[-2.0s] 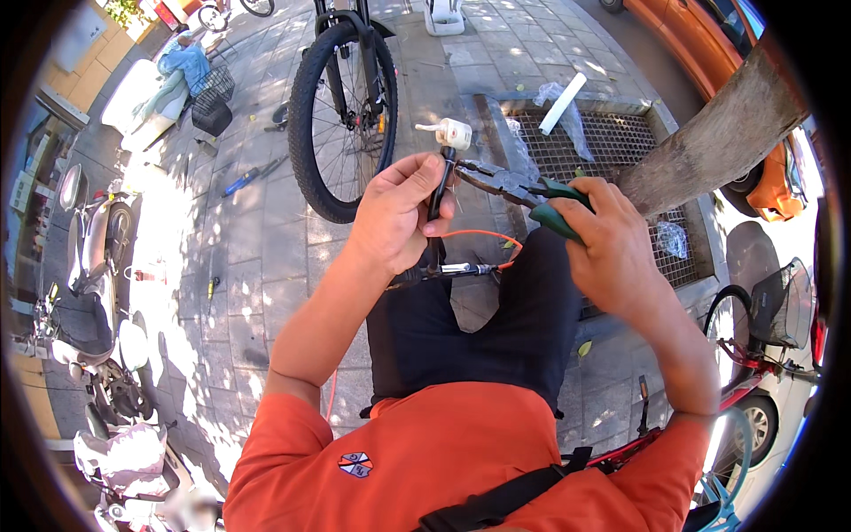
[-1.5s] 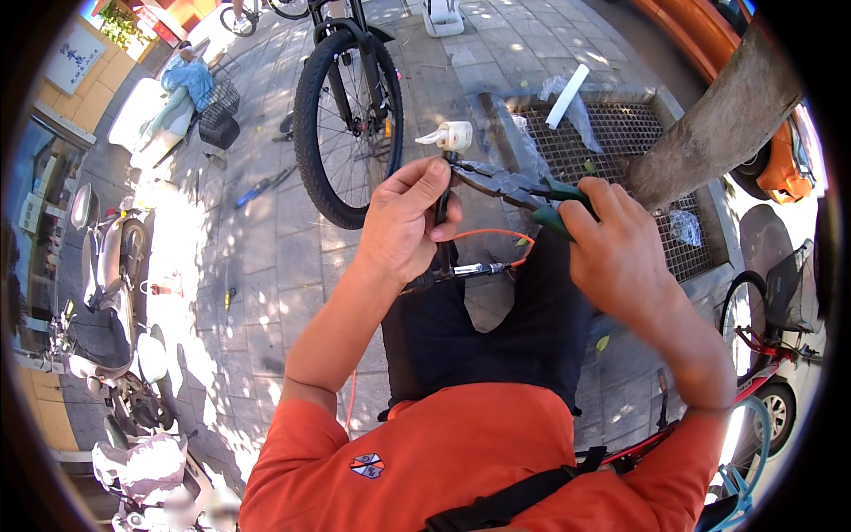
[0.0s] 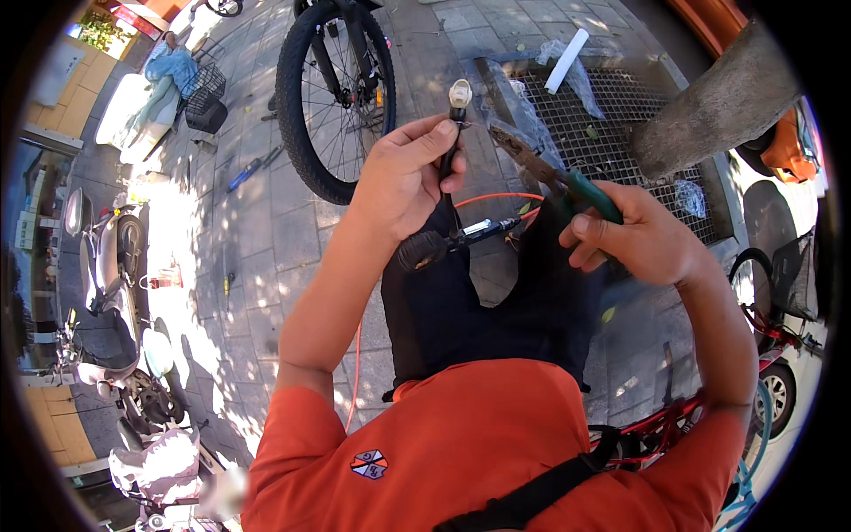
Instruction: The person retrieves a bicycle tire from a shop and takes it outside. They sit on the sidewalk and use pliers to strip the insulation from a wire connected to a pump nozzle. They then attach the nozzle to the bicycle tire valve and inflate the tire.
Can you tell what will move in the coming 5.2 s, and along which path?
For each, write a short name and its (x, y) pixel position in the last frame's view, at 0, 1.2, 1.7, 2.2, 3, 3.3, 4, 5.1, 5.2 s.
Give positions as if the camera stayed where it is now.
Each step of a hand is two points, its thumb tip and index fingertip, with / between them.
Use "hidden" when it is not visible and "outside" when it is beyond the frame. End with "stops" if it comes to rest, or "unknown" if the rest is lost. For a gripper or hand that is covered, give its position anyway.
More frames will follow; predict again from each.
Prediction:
tire inflator hose with white nozzle and gauge: (459, 97) (422, 111) (424, 111) (424, 113) (419, 118) (422, 115) (415, 122) (344, 122) (344, 124)
green-handled pliers: (556, 177) (517, 152) (522, 151) (523, 154) (513, 178) (517, 177) (495, 176) (506, 135) (509, 124)
left hand: (448, 122)/(465, 126) (405, 138)/(418, 149) (407, 144)/(419, 145) (412, 140)/(427, 146) (404, 143)/(427, 137) (409, 138)/(431, 145) (403, 141)/(418, 161) (341, 143)/(365, 144) (335, 143)/(362, 146)
right hand: (579, 221)/(570, 221) (581, 181)/(555, 152) (587, 180)/(555, 151) (569, 162)/(562, 124) (557, 210)/(547, 162) (556, 213)/(547, 183) (537, 210)/(535, 174) (522, 165)/(537, 174) (527, 150)/(546, 164)

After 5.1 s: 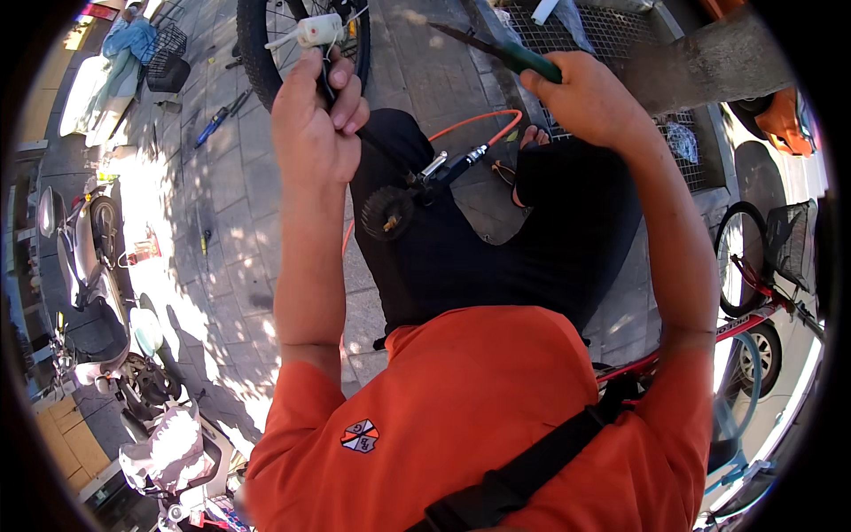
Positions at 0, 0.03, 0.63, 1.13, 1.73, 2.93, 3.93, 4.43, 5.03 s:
tire inflator hose with white nozzle and gauge: (319, 31) (319, 32) (279, 53) (296, 36) (427, 55) (362, 19) (400, 24) (415, 21) (408, 42)
green-handled pliers: (503, 52) (505, 42) (523, 163) (503, 160) hidden hidden hidden hidden hidden
orange and blue needle-nose pliers: hidden hidden (494, 187) (494, 187) (503, 201) (485, 96) (492, 71) (486, 62) (472, 77)
left hand: (315, 54)/(343, 54) (308, 54)/(340, 56) (284, 75)/(300, 81) (304, 57)/(322, 65) (419, 80)/(452, 79) (338, 56)/(373, 74) (386, 62)/(405, 64) (401, 65)/(415, 66) (391, 86)/(412, 87)
right hand: (525, 81)/(540, 93) (528, 67)/(548, 84) (521, 170)/(531, 174) (504, 186)/(507, 176) (503, 178)/(505, 184) (511, 134)/(473, 115) (510, 93)/(491, 63) (508, 85)/(483, 45) (496, 84)/(487, 61)

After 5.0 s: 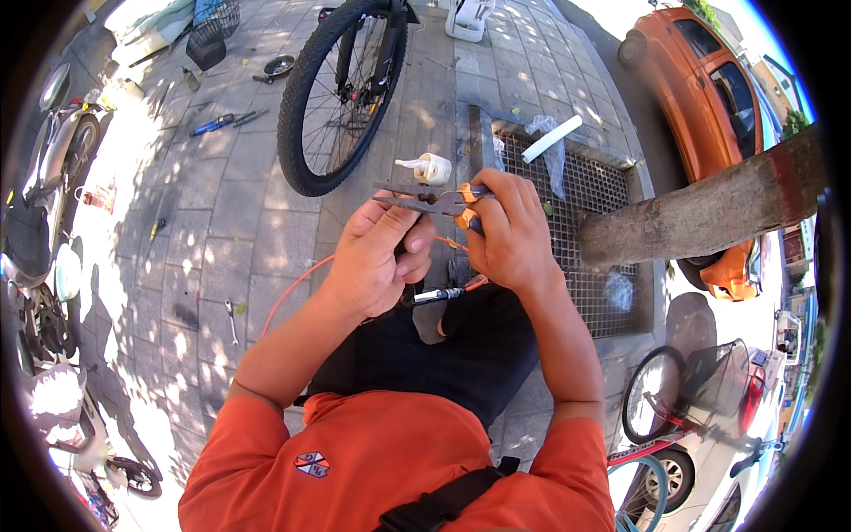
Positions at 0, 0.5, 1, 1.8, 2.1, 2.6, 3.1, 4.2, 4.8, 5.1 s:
tire inflator hose with white nozzle and gauge: (432, 169) (438, 173) (413, 167) (365, 149) (339, 165) (283, 207) (312, 238) (332, 271) (333, 268) (328, 259)
orange and blue needle-nose pliers: (459, 203) (461, 208) (487, 185) (465, 248) (450, 252) (463, 217) (372, 320) (386, 332) (383, 330) (377, 325)
left hand: (406, 198)/(420, 205) (411, 198)/(427, 208) (397, 189)/(415, 202) (373, 174)/(380, 181) (359, 195)/(358, 181) (300, 204)/(300, 226) (322, 234)/(322, 259) (348, 269)/(345, 282) (348, 266)/(348, 282) (336, 258)/(343, 277)
right hand: (477, 219)/(479, 201) (456, 222)/(469, 192) (461, 204)/(463, 206) (471, 261)/(472, 258) (458, 265)/(457, 264) (468, 239)/(468, 249) (379, 349)/(369, 349) (391, 355)/(386, 341) (381, 345)/(386, 330) (375, 346)/(374, 339)

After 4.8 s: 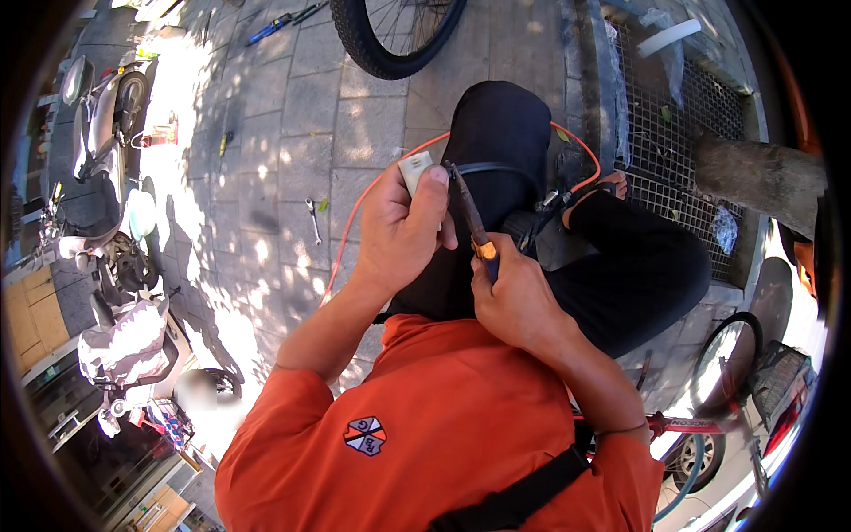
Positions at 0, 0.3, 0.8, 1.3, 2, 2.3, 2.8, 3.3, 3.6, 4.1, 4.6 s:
tire inflator hose with white nozzle and gauge: (418, 170) (410, 159) (422, 161) (446, 165) (455, 174) (464, 193) (478, 143) (472, 127) (472, 117) (493, 92) outside
orange and blue needle-nose pliers: (483, 243) (476, 241) (527, 234) (555, 205) (544, 205) (562, 185) (549, 157) (536, 156) (531, 150) (547, 130) (669, 94)
left hand: (438, 168)/(440, 188) (421, 157)/(432, 181) (427, 155)/(445, 184) (450, 157)/(474, 188) (462, 175)/(475, 188) (476, 196)/(480, 205) (488, 176)/(490, 162) (482, 150)/(487, 136) (474, 149)/(484, 130) (489, 116)/(511, 108) outside
right hand: (478, 265)/(487, 243) (472, 269)/(471, 258) (529, 271)/(549, 218) (580, 227)/(590, 180) (523, 234)/(535, 215) (524, 200)/(545, 175) (521, 179)/(526, 173) (519, 172)/(525, 161) (514, 168)/(519, 153) (521, 139)/(525, 127) (652, 99)/(650, 114)

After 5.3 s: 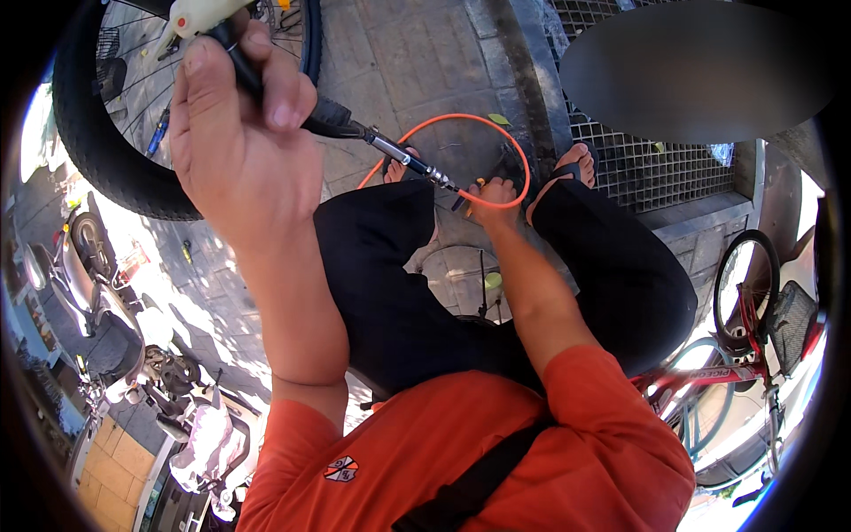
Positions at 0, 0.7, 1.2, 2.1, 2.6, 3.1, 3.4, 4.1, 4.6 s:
tire inflator hose with white nozzle and gauge: (203, 13) outside outside outside outside outside outside outside outside
orange and blue needle-nose pliers: (479, 185) (459, 197) (457, 197) (458, 185) stops
left hand: (185, 66)/(235, 11) (261, 33)/(307, 27) (276, 20)/(312, 9) (263, 37)/(317, 6) (310, 47)/(394, 26) (319, 52)/(413, 25) (344, 53)/(389, 14) (334, 34)/(409, 5) (399, 15)/(493, 27)
right hand: (476, 187)/(491, 181) (453, 158)/(457, 152) (459, 164)/(463, 154) (466, 268)/(483, 253) (446, 181)/(437, 140) (473, 149)/(466, 153) (472, 134)/(460, 141) (500, 141)/(479, 142) (550, 128)/(498, 166)

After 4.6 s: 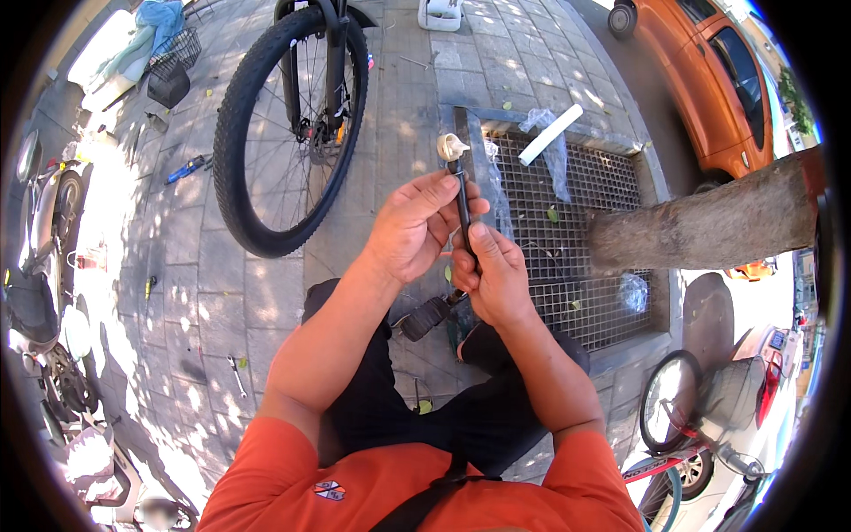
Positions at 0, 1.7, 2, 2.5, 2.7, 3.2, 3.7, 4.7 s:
tire inflator hose with white nozzle and gauge: (451, 148) (307, 119) (283, 107) (269, 107) (268, 107) (272, 109) (276, 109) (225, 104)
left hand: (445, 174)/(468, 185) (201, 104)/(206, 108) (232, 74)/(252, 95) (247, 73)/(270, 92) (246, 74)/(269, 92) (250, 76)/(268, 95) (257, 76)/(273, 96) (267, 70)/(283, 94)
right hand: (480, 226)/(458, 243) (325, 126)/(330, 140) (293, 110)/(290, 133) (279, 113)/(277, 133) (276, 113)/(278, 130) (272, 119)/(282, 139) (350, 167)/(343, 146) (402, 197)/(388, 204)

